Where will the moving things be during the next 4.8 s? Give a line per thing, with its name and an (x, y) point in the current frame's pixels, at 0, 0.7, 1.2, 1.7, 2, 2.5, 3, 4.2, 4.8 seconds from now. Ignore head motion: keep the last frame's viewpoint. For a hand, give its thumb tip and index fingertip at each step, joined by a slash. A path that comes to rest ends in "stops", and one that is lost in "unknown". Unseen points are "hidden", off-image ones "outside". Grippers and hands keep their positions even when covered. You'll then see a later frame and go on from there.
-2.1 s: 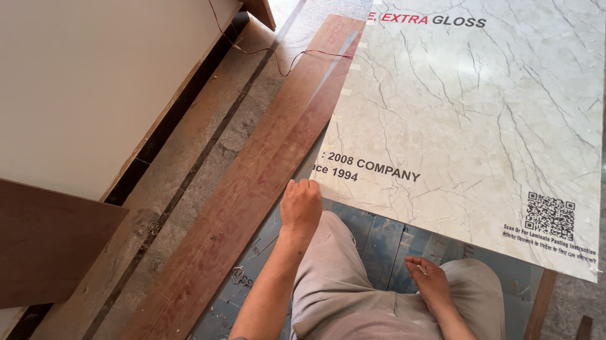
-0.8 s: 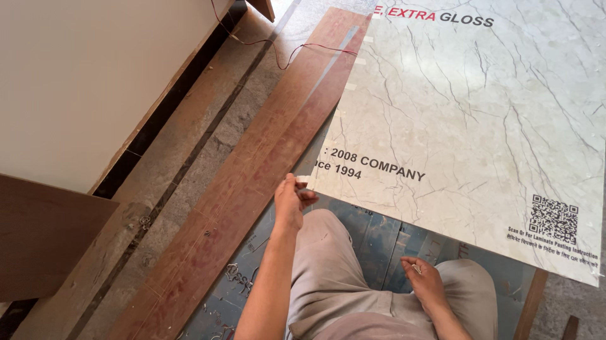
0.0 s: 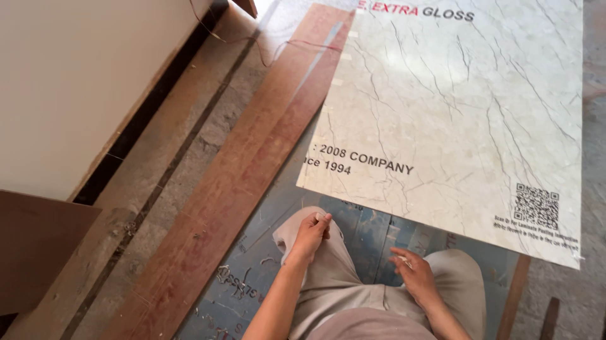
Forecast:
crumpled wad of masking tape: (405, 261) (406, 269) stops
left hand: (331, 215)/(329, 226) (329, 203)/(316, 192) (324, 204)/(311, 184) (325, 203)/(313, 183) (325, 201)/(311, 184) (327, 203)/(314, 184) (328, 203)/(316, 183) (324, 202)/(312, 180) (315, 183)/(310, 187)
right hand: (395, 258)/(391, 249) (397, 268)/(392, 258) (393, 269)/(390, 260) stops

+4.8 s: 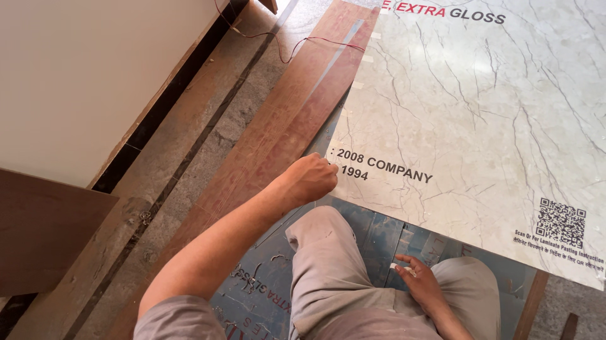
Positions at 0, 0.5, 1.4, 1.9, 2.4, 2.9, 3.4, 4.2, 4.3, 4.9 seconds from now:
marble-patterned laminated board: (483, 111) (483, 111) (483, 111) (483, 111) (483, 111) (483, 111) (484, 92) (500, 115) (500, 115) (505, 113)
crumpled wad of masking tape: (410, 271) (408, 271) (408, 271) (410, 271) (403, 266) (396, 267) (563, 278) (594, 291) (569, 265) (504, 232)
left hand: (326, 179)/(320, 184) (317, 185)/(317, 178) (311, 202)/(313, 201) (323, 185)/(321, 185) (330, 205)/(325, 203) (378, 260)/(378, 264) (319, 187)/(306, 167) (325, 176)/(319, 162) (338, 166)/(331, 149) (345, 146)/(352, 141)
right hand: (397, 267)/(395, 259) (395, 267)/(394, 258) (396, 267)/(395, 260) (399, 267)/(397, 260) (391, 268)/(395, 251) (384, 267)/(388, 267) (553, 275)/(585, 264) (575, 272)/(576, 279) (548, 243)/(552, 255) (485, 216)/(496, 224)

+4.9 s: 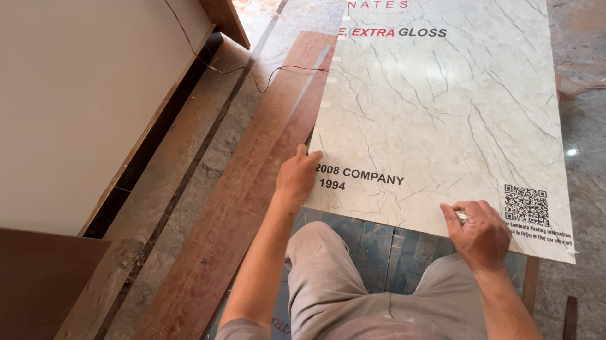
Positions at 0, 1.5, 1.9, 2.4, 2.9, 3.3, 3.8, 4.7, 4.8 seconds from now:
marble-patterned laminated board: (438, 113) (434, 104) (436, 103) (427, 102) (426, 106) (429, 108) (434, 105) (427, 83) (427, 83)
crumpled wad of masking tape: (462, 217) (459, 212) (460, 213) (460, 211) (458, 213) (462, 212) (470, 219) (418, 246) (432, 260)
left hand: (310, 164)/(316, 159) (314, 157)/(313, 157) (313, 161)/(296, 146) (298, 159)/(300, 165) (310, 165)/(312, 165) (314, 168)/(324, 161) (288, 211)/(285, 208) (328, 219)/(310, 190) (310, 195)/(284, 173)
right hand: (443, 206)/(455, 212) (442, 200)/(455, 207) (444, 199)/(455, 208) (444, 197)/(455, 206) (442, 199)/(455, 210) (446, 199)/(458, 209) (461, 207)/(465, 194) (405, 237)/(394, 222) (420, 249)/(404, 240)

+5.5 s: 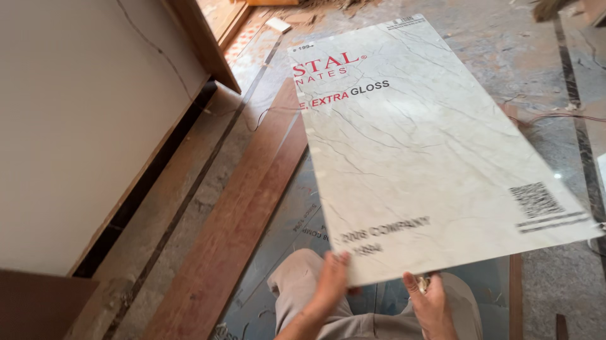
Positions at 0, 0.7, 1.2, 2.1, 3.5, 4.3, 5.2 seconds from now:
marble-patterned laminated board: (407, 132) (409, 142) (390, 127) stops
crumpled wad of masking tape: (422, 281) hidden hidden hidden hidden (432, 306) (423, 294)
left hand: (345, 252)/(346, 257) (352, 260)/(348, 260) (363, 243)/(349, 222) (390, 222)/(393, 159) (432, 225)/(445, 214) (414, 215)/(423, 207) (408, 204)/(415, 207)
right hand: (408, 270)/(418, 270) (538, 234)/(543, 227) (550, 200)/(549, 191) (469, 216)/(470, 217) (461, 247)/(459, 243) (426, 305)/(424, 293) (415, 292)/(415, 286)

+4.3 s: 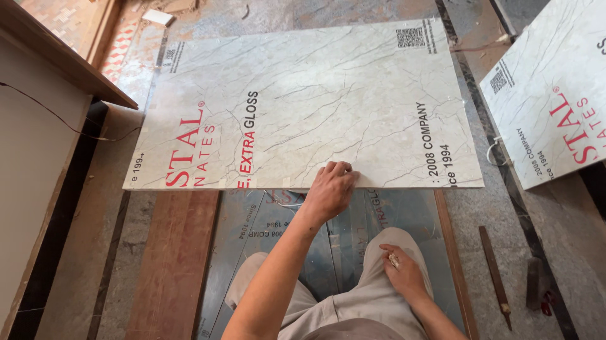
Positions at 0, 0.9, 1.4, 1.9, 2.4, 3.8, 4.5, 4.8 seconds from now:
crumpled wad of masking tape: (393, 261) (382, 252) (381, 251) (380, 252) (379, 251) (370, 256) (389, 267) (388, 263)
left hand: (348, 184)/(355, 174) (341, 174)/(349, 176) (344, 174)/(352, 175) (344, 173)/(353, 173) (349, 174)/(351, 173) (359, 247)/(363, 255) (335, 200)/(319, 177) (335, 199)/(314, 183)
right hand: (387, 262)/(383, 251) (375, 253)/(374, 246) (374, 252)/(375, 246) (374, 252)/(374, 247) (373, 253)/(373, 247) (365, 256)/(365, 243) (380, 262)/(380, 254) (379, 261)/(379, 254)

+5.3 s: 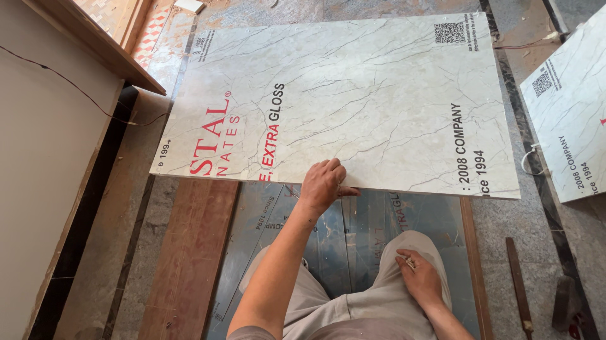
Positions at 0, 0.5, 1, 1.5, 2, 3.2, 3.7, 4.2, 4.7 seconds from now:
crumpled wad of masking tape: (409, 262) (408, 262) (408, 263) (408, 262) (410, 262) (413, 260) (401, 259) (437, 274) (432, 272)
left hand: (358, 194)/(340, 177) (359, 194)/(341, 177) (359, 194)/(340, 178) (346, 192)/(344, 176) (347, 189)/(341, 167) (346, 211)/(348, 209) (356, 240)/(351, 226) (325, 193)/(315, 173) (326, 191)/(316, 174)
right hand: (399, 259)/(400, 251) (398, 259)/(399, 252) (398, 259)/(398, 252) (398, 261)/(399, 253) (399, 259)/(399, 251) (400, 256)/(402, 245) (392, 256)/(387, 245) (420, 271)/(426, 262) (417, 266)/(422, 260)

